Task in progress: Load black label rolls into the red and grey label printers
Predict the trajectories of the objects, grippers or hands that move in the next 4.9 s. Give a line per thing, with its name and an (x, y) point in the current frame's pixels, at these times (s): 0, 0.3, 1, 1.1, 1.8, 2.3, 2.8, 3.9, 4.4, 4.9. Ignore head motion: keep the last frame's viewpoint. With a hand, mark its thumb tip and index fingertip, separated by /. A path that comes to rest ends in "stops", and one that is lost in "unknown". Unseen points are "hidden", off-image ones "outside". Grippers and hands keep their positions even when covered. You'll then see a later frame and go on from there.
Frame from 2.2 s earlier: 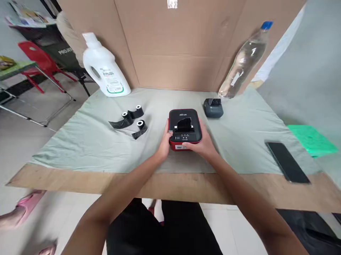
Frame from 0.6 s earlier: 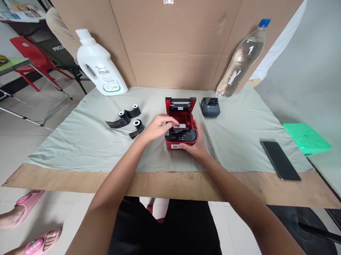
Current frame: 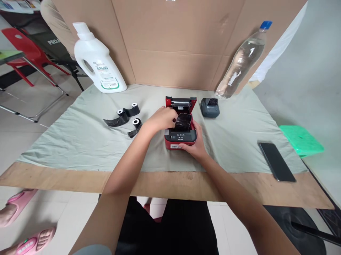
white roll with dark label strip: (182, 120) (159, 110) (125, 124) stops
black label roll: (137, 125) (137, 125) (137, 125) (137, 125) (143, 117) (172, 122) (180, 122) (178, 124) hidden hidden
left hand: (173, 125)/(173, 127) (158, 112)/(159, 105) (128, 124)/(129, 117) (129, 126)/(130, 118) (143, 119)/(149, 110) (174, 125)/(183, 113) (177, 132)/(172, 123) (181, 145)/(178, 147) (175, 138)/(174, 141) (180, 126)/(175, 132)
right hand: (178, 145)/(191, 119) (178, 145)/(191, 119) (178, 144)/(190, 120) (178, 144)/(190, 120) (179, 144)/(190, 119) (181, 123)/(180, 122) (187, 123)/(188, 124) (197, 97)/(196, 99) (185, 114)/(186, 114) (183, 123)/(184, 110)

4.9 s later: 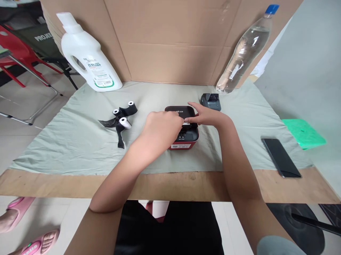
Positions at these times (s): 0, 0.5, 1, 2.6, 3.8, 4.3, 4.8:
red label printer: (184, 130) (181, 129) (181, 129) (180, 95) stops
grey label printer: (211, 102) (211, 102) (211, 102) (211, 102) (181, 145) stops
left hand: (181, 126)/(176, 132) (179, 110)/(178, 111) (170, 131)/(172, 108) (169, 97)/(169, 94) (172, 137)/(177, 130) (168, 147)/(173, 136) (167, 151)/(173, 142)
right hand: (184, 121)/(185, 107) (185, 123)/(183, 111) (184, 126)/(182, 114) (204, 100)/(219, 87) (172, 156)/(192, 134) (173, 156)/(193, 130) (174, 157)/(194, 131)

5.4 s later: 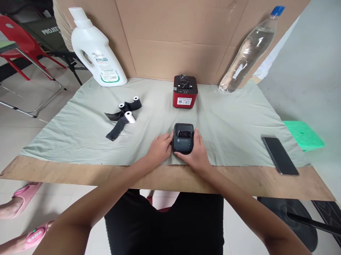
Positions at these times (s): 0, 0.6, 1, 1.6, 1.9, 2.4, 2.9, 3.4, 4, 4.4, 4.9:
grey label printer: (183, 138) (184, 138) (184, 138) (184, 136) (184, 137) (184, 137) (185, 140) (184, 126) (186, 118) (184, 137) (184, 137)
black label roll: (136, 103) (136, 103) (136, 103) (136, 103) (136, 103) (136, 103) (136, 103) (136, 103) (135, 103) (166, 104) (184, 128)
thin black label roll: hidden hidden hidden (184, 131) (184, 131) (183, 130) (173, 115) (145, 110) stops
left hand: (168, 144)/(174, 132) (179, 141)/(176, 132) (180, 141)/(177, 139) (179, 141)/(176, 134) (179, 141)/(175, 133) (179, 141)/(175, 133) (180, 141)/(176, 135) (177, 142)/(176, 141) (177, 144)/(176, 144) (177, 142)/(176, 134) (180, 146)/(183, 139)
right hand: (176, 152)/(196, 126) (177, 150)/(192, 129) (192, 141)/(193, 126) (195, 115)/(188, 114) (189, 127)/(185, 129) (188, 132)/(186, 130) (171, 118)/(173, 117) (145, 115)/(147, 110) (137, 105)/(135, 98) (164, 105)/(169, 100) (187, 129)/(185, 124)

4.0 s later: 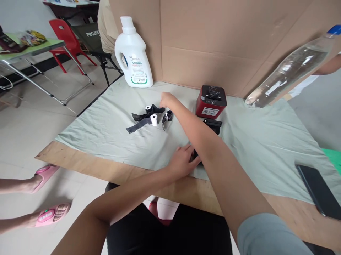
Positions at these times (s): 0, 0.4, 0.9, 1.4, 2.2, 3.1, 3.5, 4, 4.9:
grey label printer: (212, 130) (208, 150) (212, 151) (211, 152) (211, 152) (210, 152) (209, 152) (210, 153) (239, 112)
black label roll: (160, 107) (199, 114) (211, 141) (209, 143) hidden hidden hidden hidden hidden
left hand: (201, 156)/(197, 156) (200, 154)/(198, 145) (205, 160)/(209, 153) (206, 156)/(209, 155) (205, 160)/(211, 159) (213, 133)/(210, 136) (211, 131)/(207, 133) (197, 126)/(205, 127) (213, 165)/(218, 153)
right hand: (162, 109)/(161, 102) (198, 115)/(203, 110) (212, 142)/(210, 137) (211, 140)/(208, 139) (217, 146)/(214, 135) (216, 149)/(210, 134) (217, 143)/(213, 132) (221, 161)/(221, 149) (230, 120)/(245, 113)

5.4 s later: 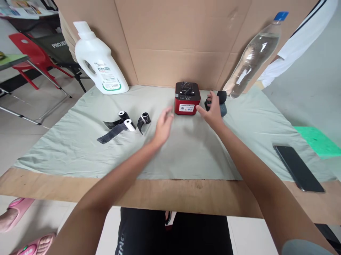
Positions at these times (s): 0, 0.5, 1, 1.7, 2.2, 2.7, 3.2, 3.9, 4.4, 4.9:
red label printer: (187, 99) (187, 101) (193, 139) (190, 141) stops
left hand: (174, 114)/(175, 108) (173, 96)/(177, 90) (178, 144)/(177, 128) unknown
right hand: (196, 107)/(207, 92) (183, 114)/(193, 95) (190, 160)/(201, 134) (192, 163)/(205, 134) (218, 163)/(221, 148) (220, 170)/(221, 152) (214, 126)/(202, 121) (214, 129)/(204, 124) (210, 130)/(203, 125) (210, 129)/(203, 125)

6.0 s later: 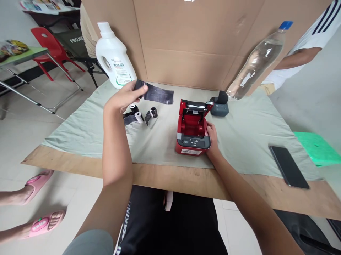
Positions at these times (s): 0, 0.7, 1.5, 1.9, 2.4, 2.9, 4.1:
black label roll: (143, 89) (141, 94) (144, 108) stops
black label roll: (134, 109) (134, 109) (134, 109) (133, 109) (139, 94) hidden (192, 128)
left hand: (146, 86)/(146, 89) (147, 97)/(141, 93) (142, 103)/(137, 102) (135, 110)/(134, 107) (138, 95)/(147, 83) (189, 119)/(207, 108) (195, 125)/(184, 131)
right hand: (208, 126)/(203, 122) (208, 125)/(203, 122) (208, 125)/(203, 123) (208, 125)/(203, 124) (219, 120)/(216, 117) (190, 123)/(203, 126) (196, 130)/(194, 130)

